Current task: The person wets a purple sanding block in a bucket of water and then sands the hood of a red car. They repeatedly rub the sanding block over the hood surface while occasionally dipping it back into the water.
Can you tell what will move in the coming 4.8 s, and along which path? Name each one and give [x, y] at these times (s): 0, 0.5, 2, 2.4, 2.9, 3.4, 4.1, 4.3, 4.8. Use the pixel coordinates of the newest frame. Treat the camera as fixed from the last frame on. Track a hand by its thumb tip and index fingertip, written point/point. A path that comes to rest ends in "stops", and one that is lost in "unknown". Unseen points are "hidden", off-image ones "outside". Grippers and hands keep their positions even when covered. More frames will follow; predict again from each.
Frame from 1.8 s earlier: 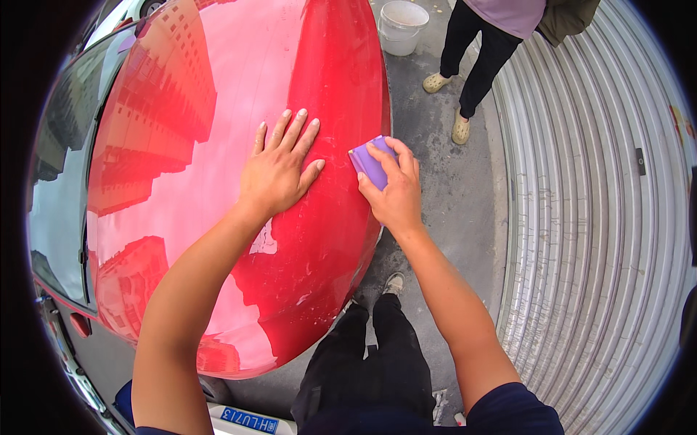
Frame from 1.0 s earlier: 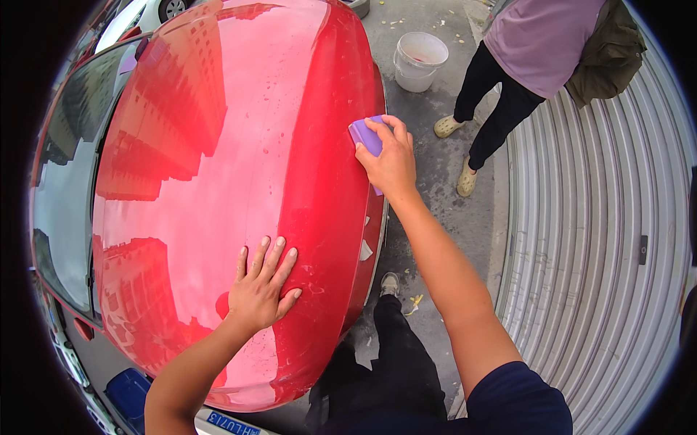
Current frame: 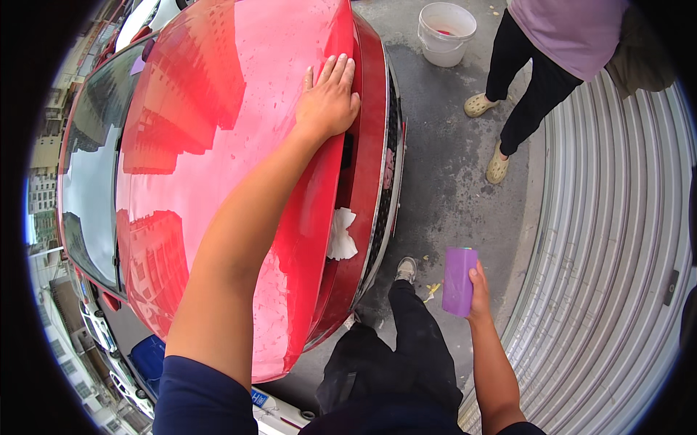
purple sandpaper sheet: [458, 282] [431, 312] [324, 339] [342, 341] [314, 344] [313, 322] [315, 323] [315, 349] [318, 333]
left hand: [355, 97]/[349, 61] [345, 261]/[349, 228] unknown
right hand: [471, 268]/[462, 254] [457, 307]/[428, 283] [330, 331]/[335, 313] [342, 333]/[355, 317] [306, 338]/[308, 328] [308, 329]/[313, 320] [309, 331]/[315, 321] [309, 345]/[309, 337] [312, 343]/[313, 335]

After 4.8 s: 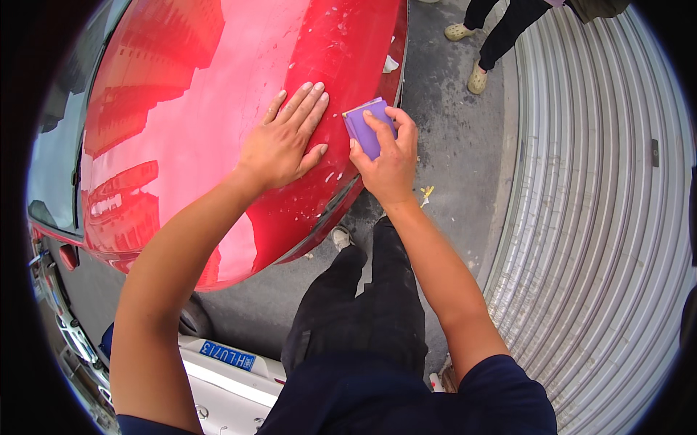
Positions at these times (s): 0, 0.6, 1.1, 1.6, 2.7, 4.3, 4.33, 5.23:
purple sandpaper sheet: [369, 129] [375, 105] [369, 135] [360, 153] [413, 150] [364, 105] [361, 115] [352, 132]
right hand: [355, 157]/[365, 129] [365, 127]/[378, 99] [359, 151]/[366, 123] [349, 165]/[354, 136] [409, 136]/[419, 109] [347, 119]/[362, 92] [345, 122]/[359, 94] [341, 138]/[344, 106]

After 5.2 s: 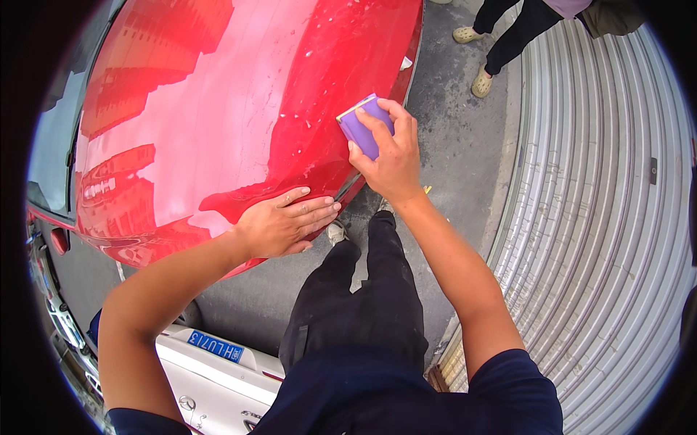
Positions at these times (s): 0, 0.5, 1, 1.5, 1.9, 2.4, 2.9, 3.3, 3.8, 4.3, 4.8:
purple sandpaper sheet: [365, 127] [379, 102] outside outside outside [486, 26] [482, 16] [485, 4] outside [513, 31] [514, 46]
left hand: [311, 247]/[335, 214] [314, 248]/[338, 210] [401, 48]/[393, 8] outside outside outside outside outside outside [381, 154]/[379, 121] [447, 85]/[429, 47]
right hand: [353, 132]/[359, 100] [370, 109]/[380, 79] outside outside outside [493, 15]/[480, 14] [489, 8]/[469, 7] outside outside [525, 9]/[484, 6] [526, 27]/[495, 26]

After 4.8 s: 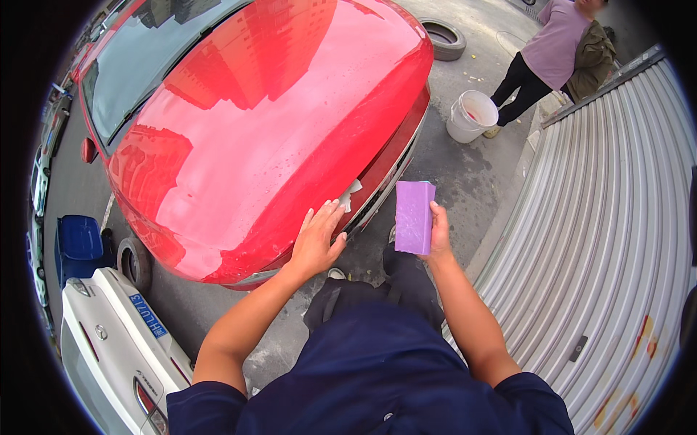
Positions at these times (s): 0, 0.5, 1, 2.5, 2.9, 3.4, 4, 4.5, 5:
purple sandpaper sheet: [414, 217] [435, 181] [424, 126] [426, 84] [402, 131] [395, 137] [396, 135] [404, 119] [395, 132]
left hand: [337, 235]/[337, 205] [387, 130]/[393, 111] [413, 81]/[413, 67] [407, 85]/[405, 67] unknown
right hand: [434, 202]/[406, 197] [449, 169]/[428, 166] [435, 117]/[419, 117] [430, 76]/[425, 79] [411, 114]/[407, 119] [406, 120]/[402, 123] [405, 122]/[402, 124] [408, 115]/[407, 118] [399, 130]/[398, 131]

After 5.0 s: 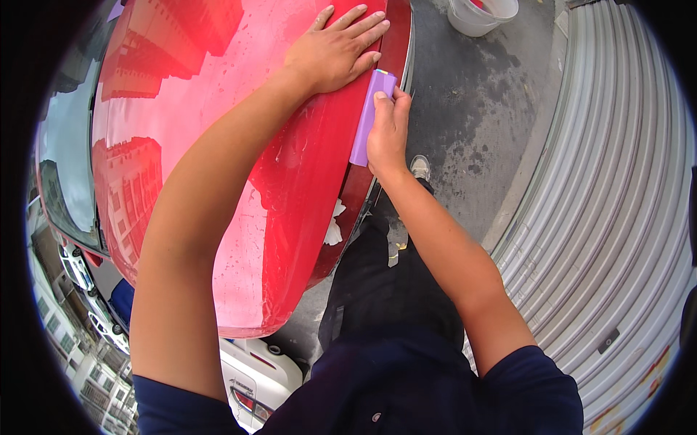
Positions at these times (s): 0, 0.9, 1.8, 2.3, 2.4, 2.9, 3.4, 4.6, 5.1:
purple sandpaper sheet: [370, 119] [353, 176] [346, 204] [337, 229] [318, 277] [302, 307] [295, 319] [317, 317] [344, 319]
green sanding block: hidden hidden hidden hidden hidden [311, 283] [303, 297] [326, 296] [356, 299]
left hand: [370, 48]/[384, 17] [308, 208]/[317, 171] [316, 212]/[321, 172] [320, 208]/[322, 168] [318, 211]/[320, 171] [318, 202]/[322, 164] [316, 209]/[315, 162] [320, 207]/[337, 176] [301, 253]/[318, 234]
right hand: [377, 118]/[378, 108] [354, 174]/[361, 157] [347, 207]/[353, 189] [338, 228]/[349, 208] [323, 263]/[334, 243] [309, 289]/[320, 269] [302, 301]/[311, 283] [324, 309]/[326, 296] [353, 312]/[355, 299]

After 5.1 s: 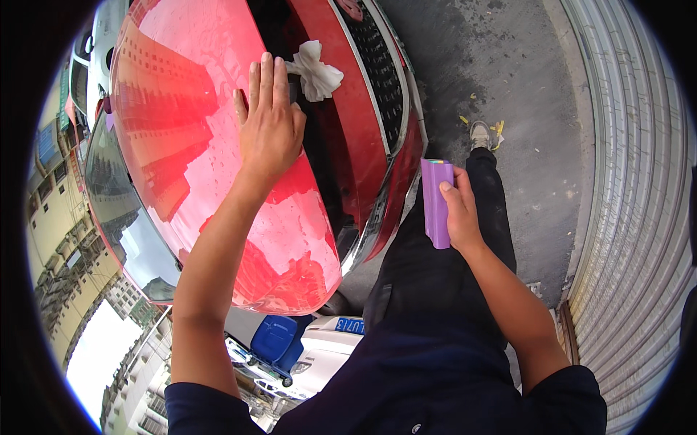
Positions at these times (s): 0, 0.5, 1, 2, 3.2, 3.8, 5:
purple sandpaper sheet: [437, 203] [460, 211] [466, 215] [440, 220] [478, 264] [452, 347] [349, 345]
green sanding block: [436, 162] [458, 171] [464, 178] [432, 181] [465, 217] hidden [429, 322]
left hand: [295, 114]/[285, 71] [347, 275]/[350, 249] [268, 42]/[271, 19] [288, 85]/[246, 54] [362, 186]/[321, 151] [375, 263]/[338, 236] [293, 345]/[312, 318]
right hand: [442, 181]/[439, 166] [466, 191]/[461, 175] [471, 197]/[466, 181] [441, 204]/[438, 183] [476, 250]/[469, 215] [488, 360]/[409, 318] [428, 372]/[385, 260]

